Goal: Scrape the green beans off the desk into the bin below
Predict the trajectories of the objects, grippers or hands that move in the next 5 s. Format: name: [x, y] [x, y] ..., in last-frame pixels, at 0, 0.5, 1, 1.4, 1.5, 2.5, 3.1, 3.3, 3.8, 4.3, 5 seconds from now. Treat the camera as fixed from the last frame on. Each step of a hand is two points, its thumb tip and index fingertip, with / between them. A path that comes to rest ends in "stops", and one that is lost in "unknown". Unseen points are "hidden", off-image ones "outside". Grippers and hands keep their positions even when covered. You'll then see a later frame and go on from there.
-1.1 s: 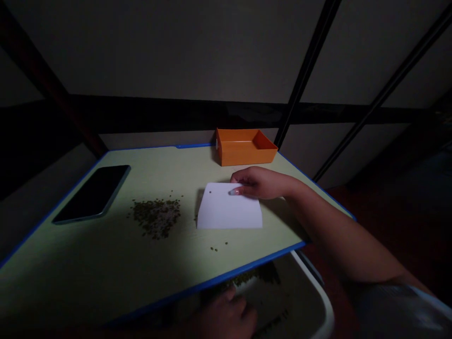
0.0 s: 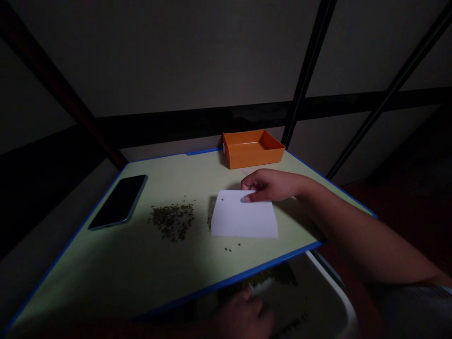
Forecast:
white plastic scraper: [244, 215] [246, 207] [246, 210] [243, 213] [244, 211] [241, 211] [241, 209] [243, 208] [241, 204] [233, 206] [240, 208]
right hand: [244, 203]/[252, 201] [246, 196]/[253, 196] [244, 198]/[253, 197] [244, 201]/[252, 200] [244, 201]/[252, 199] [242, 200]/[250, 198] [242, 197]/[251, 196] [244, 195]/[252, 195] [242, 191]/[251, 192] [233, 194]/[231, 196] [237, 194]/[241, 197]

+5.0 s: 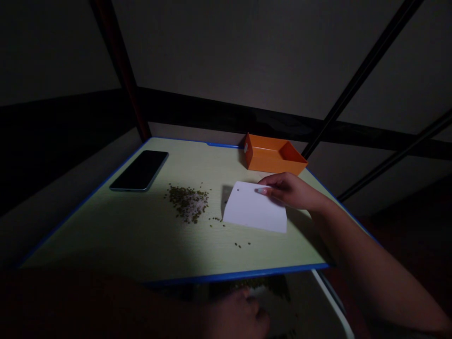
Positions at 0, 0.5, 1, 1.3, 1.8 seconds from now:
white plastic scraper: [255, 207] [254, 208] [251, 206] [244, 204] [237, 202]
left hand: outside/[248, 333] outside/[250, 329] [256, 338]/[252, 331] outside/[250, 338] outside
right hand: [257, 193]/[257, 198] [256, 194]/[256, 199] [254, 194]/[253, 197] [248, 193]/[245, 194] [241, 188]/[236, 182]

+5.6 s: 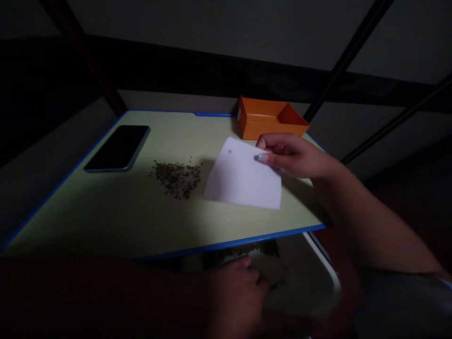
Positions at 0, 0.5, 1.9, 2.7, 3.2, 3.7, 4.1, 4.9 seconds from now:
white plastic scraper: [244, 175] [254, 151] [250, 159] [259, 152] [286, 164] [275, 168] [281, 172] [283, 175]
small batch of green beans: [210, 196] [210, 196] [237, 186] stops
right hand: [257, 160]/[264, 162] [262, 138]/[269, 140] [256, 144]/[264, 147] [265, 137]/[273, 140] [286, 148]/[289, 144] [277, 154]/[278, 151] [283, 156]/[284, 154] [286, 160]/[287, 158]

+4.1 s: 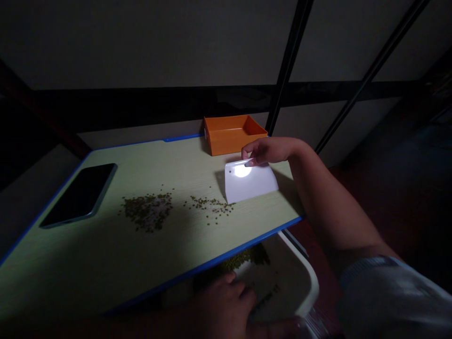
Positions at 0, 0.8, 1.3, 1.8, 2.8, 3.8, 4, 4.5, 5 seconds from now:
white plastic scraper: [250, 182] [253, 185] [253, 187] [252, 187] [249, 189] [246, 187] [245, 190] [241, 192] [240, 195]
left hand: outside/[293, 319] outside/[303, 325] outside/[304, 327] outside/[304, 325] outside/[304, 326] outside/[305, 328] outside/[306, 325] outside/[306, 328] outside/[307, 330]
right hand: [248, 167]/[249, 165] [251, 170]/[253, 168] [252, 173]/[253, 170] [250, 174]/[253, 170] [247, 176]/[250, 173] [245, 175]/[248, 172] [245, 177]/[247, 174] [241, 179]/[245, 176] [239, 180]/[243, 177]

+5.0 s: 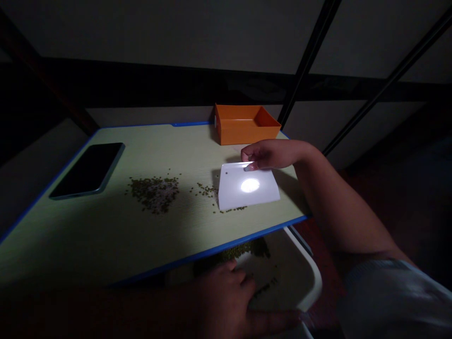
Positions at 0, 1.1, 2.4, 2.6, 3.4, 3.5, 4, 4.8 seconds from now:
white plastic scraper: [247, 186] [242, 181] [241, 204] [242, 208] [244, 213] stops
small batch of green beans: [213, 196] [208, 196] [204, 190] stops
left hand: [267, 335]/[305, 321] [266, 338]/[304, 315] outside/[306, 320] outside/[305, 321] [272, 336]/[302, 321] [272, 338]/[301, 322] stops
right hand: [248, 170]/[252, 168] [243, 170]/[248, 167] [239, 189]/[245, 184] [240, 192]/[246, 185] [242, 196]/[246, 190] stops

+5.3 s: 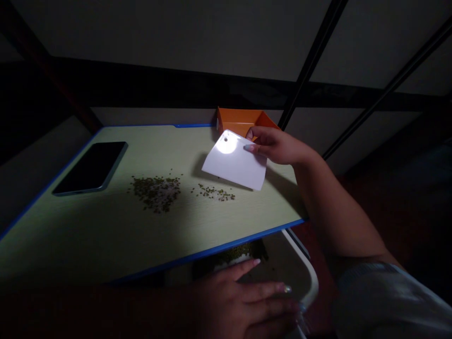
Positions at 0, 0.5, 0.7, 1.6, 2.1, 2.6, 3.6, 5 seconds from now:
white plastic scraper: [236, 161] [229, 168] [223, 171] [229, 183] [229, 183] [231, 190] [239, 195] [244, 193]
small batch of green beans: [215, 193] [215, 193] [215, 193] [221, 209] [219, 208] [220, 218] [202, 212] [208, 216]
left hand: outside/[297, 325] [261, 328]/[290, 319] [264, 329]/[290, 318] [264, 333]/[295, 323] [265, 333]/[297, 324] [265, 335]/[295, 324] [265, 338]/[297, 324] outside/[295, 322]
right hand: [243, 151]/[249, 148] [231, 157]/[236, 154] [226, 158]/[228, 157] [228, 166]/[227, 165] [228, 166]/[230, 166] [230, 172]/[230, 170] [239, 182]/[246, 178] [242, 178]/[251, 175]

